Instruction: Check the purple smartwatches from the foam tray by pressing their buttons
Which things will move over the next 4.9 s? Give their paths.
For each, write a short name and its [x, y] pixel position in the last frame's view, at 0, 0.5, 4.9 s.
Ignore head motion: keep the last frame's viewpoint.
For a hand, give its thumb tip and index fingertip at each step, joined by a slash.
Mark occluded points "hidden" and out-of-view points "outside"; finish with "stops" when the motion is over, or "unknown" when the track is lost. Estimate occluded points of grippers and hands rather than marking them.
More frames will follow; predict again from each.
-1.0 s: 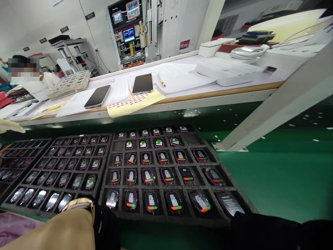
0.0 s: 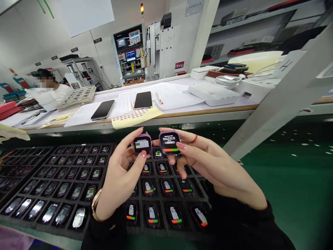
left hand: [146, 151]/[143, 129] [145, 147]/[145, 130] [120, 148]/[117, 148]

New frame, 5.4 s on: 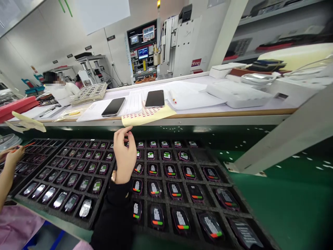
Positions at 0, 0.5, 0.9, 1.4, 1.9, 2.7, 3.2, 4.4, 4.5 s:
left hand: [129, 134]/[131, 128] [161, 157]/[162, 135] [177, 173]/[164, 129] [171, 162]/[173, 138] [170, 161]/[171, 137] [172, 161]/[171, 139] [174, 163]/[172, 139] [177, 167]/[171, 139] [179, 168]/[171, 140]

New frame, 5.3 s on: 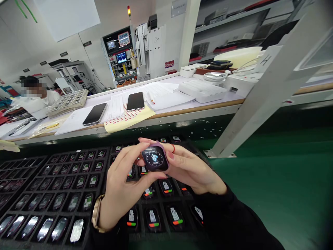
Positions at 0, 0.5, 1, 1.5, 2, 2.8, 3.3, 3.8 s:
left hand: [165, 172]/[152, 143] [164, 169]/[152, 142] [166, 171]/[155, 144] [166, 172]/[154, 146] [167, 172]/[154, 146] [155, 160]/[155, 137] stops
right hand: [162, 152]/[137, 143] [164, 152]/[135, 141] [166, 155]/[144, 149] [166, 155]/[146, 163] [166, 154]/[149, 157] [157, 156]/[144, 141] [153, 156]/[141, 141] [152, 158]/[141, 141]

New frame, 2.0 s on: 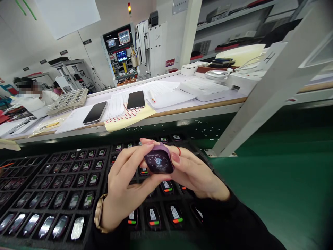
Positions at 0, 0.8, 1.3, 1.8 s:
purple smartwatch: [159, 160] [157, 151] stops
left hand: [167, 171]/[155, 144] [156, 158]/[156, 135] stops
right hand: [167, 152]/[150, 155] [158, 155]/[144, 140] [154, 155]/[142, 139] [153, 157]/[142, 140]

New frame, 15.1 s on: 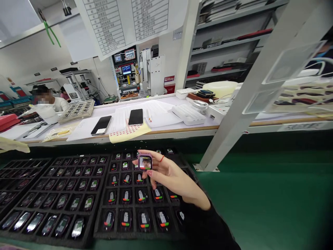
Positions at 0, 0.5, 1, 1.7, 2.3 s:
purple smartwatch: [145, 162] [148, 162] [151, 156] [147, 157] [149, 158]
right hand: [144, 169]/[138, 150] [145, 168]/[139, 151] [146, 157]/[143, 151] [146, 159]/[141, 149] [146, 165]/[143, 148]

